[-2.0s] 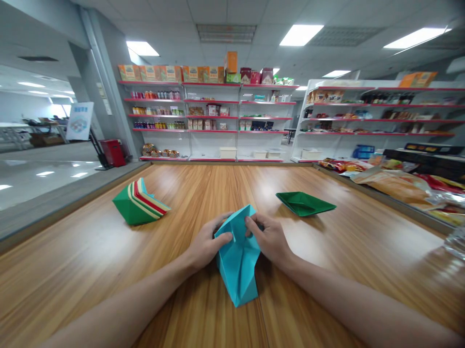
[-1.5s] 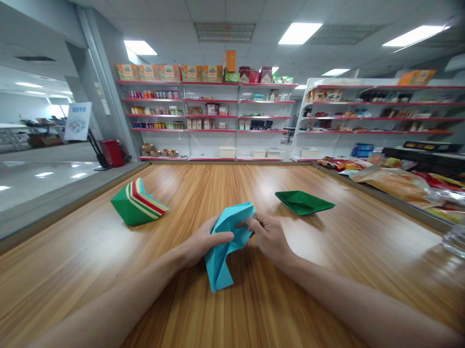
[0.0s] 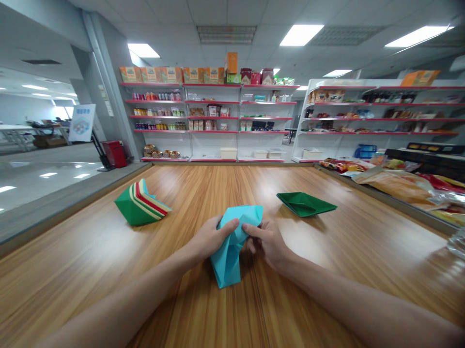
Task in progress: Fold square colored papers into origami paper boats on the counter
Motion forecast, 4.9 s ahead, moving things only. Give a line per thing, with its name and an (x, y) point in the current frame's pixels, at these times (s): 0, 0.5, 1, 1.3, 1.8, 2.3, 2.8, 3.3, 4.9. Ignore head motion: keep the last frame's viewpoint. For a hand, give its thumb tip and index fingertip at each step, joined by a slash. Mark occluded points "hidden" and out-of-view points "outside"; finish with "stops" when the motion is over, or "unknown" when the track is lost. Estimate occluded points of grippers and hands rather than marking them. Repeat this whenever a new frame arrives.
light blue origami paper: (234, 242) (232, 245) (231, 244) (240, 237) (231, 232) (229, 236) (224, 220) (228, 216) (213, 256)
left hand: (239, 220)/(237, 230) (235, 220)/(235, 227) (237, 229)/(231, 227) (228, 210)/(245, 226) (218, 208)/(230, 216) (217, 217)/(214, 210) (206, 210)/(203, 207) (208, 214)/(208, 211) (190, 203)/(189, 191)
right hand: (243, 225)/(250, 241) (234, 234)/(244, 248) (236, 233)/(243, 247) (247, 226)/(244, 237) (254, 222)/(249, 226) (248, 225)/(245, 215) (264, 210)/(248, 202) (251, 221)/(245, 222) (232, 316)/(211, 265)

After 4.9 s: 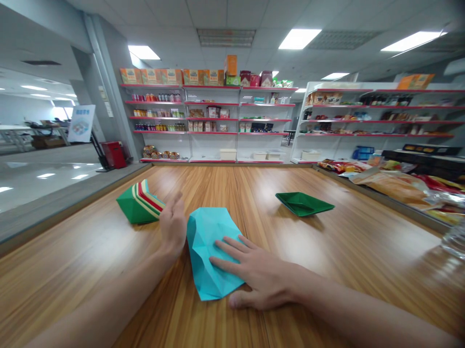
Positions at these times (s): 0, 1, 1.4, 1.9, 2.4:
light blue origami paper: (214, 251) (220, 247) (227, 240) (229, 258) (227, 268)
left hand: (191, 201)/(190, 189) (202, 213)/(202, 202) (214, 222)/(217, 208) (223, 243)/(222, 244) (228, 278)/(239, 248)
right hand: (232, 307)/(212, 260) (236, 236)/(235, 249) (242, 227)/(240, 239) (254, 213)/(247, 219) (242, 239)/(241, 213)

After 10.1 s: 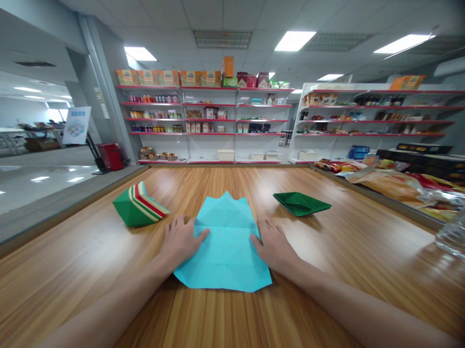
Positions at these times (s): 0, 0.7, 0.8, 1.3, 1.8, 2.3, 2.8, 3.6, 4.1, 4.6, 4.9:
light blue origami paper: (225, 244) (223, 241) (224, 243) (229, 247) (228, 238) (229, 244) (229, 242) (230, 247) (224, 239) (233, 238) (236, 262)
left hand: (207, 229)/(195, 220) (205, 222)/(196, 205) (203, 217)/(192, 201) (208, 227)/(206, 206) (206, 223)/(200, 199) (210, 229)/(210, 209) (209, 228)/(208, 210) (207, 226)/(207, 214) (197, 215)/(198, 214) (202, 203)/(200, 204) (221, 240)/(218, 216)
right hand: (254, 235)/(255, 219) (249, 237)/(255, 204) (248, 237)/(257, 204) (253, 227)/(253, 209) (253, 226)/(254, 204) (255, 231)/(249, 214) (254, 232)/(250, 214) (256, 221)/(253, 218) (256, 220)/(255, 215) (271, 211)/(270, 207) (258, 227)/(256, 214)

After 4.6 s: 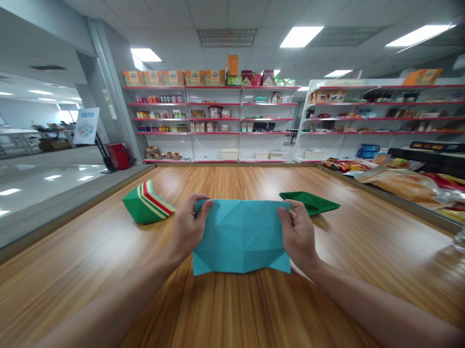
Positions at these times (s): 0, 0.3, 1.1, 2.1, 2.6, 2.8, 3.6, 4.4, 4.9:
light blue origami paper: (242, 236) (244, 259) (241, 264) (247, 251) (247, 250) (247, 250) (222, 244) (225, 257) (233, 251)
left hand: (211, 201)/(209, 202) (230, 237)/(226, 214) (251, 276)/(245, 241) (245, 266)/(241, 231) unknown
right hand: (280, 209)/(279, 206) (266, 225)/(263, 212) (245, 258)/(239, 236) (259, 235)/(260, 217) (262, 231)/(259, 221) (266, 223)/(264, 213) (244, 281)/(228, 247) (243, 296)/(222, 268) (249, 250)/(238, 235)

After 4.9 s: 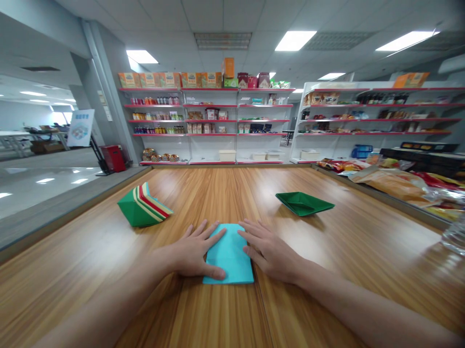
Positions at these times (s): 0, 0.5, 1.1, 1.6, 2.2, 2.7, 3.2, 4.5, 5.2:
light blue origami paper: (229, 253) (232, 237) (230, 246) (227, 247) (226, 248) (231, 256) (247, 271) (238, 244) (230, 251)
left hand: (222, 279)/(226, 229) (221, 248)/(221, 244) (216, 254)/(232, 247) (213, 258)/(227, 238) (213, 260)/(226, 234) (216, 269)/(230, 241) (232, 278)/(239, 233) (226, 261)/(230, 231) (223, 267)/(229, 231)
right hand: (245, 251)/(234, 237) (241, 256)/(242, 258) (240, 277)/(229, 245) (238, 291)/(229, 245) (238, 289)/(228, 245) (238, 258)/(235, 253) (240, 252)/(241, 238) (250, 243)/(243, 226) (250, 254)/(237, 244)

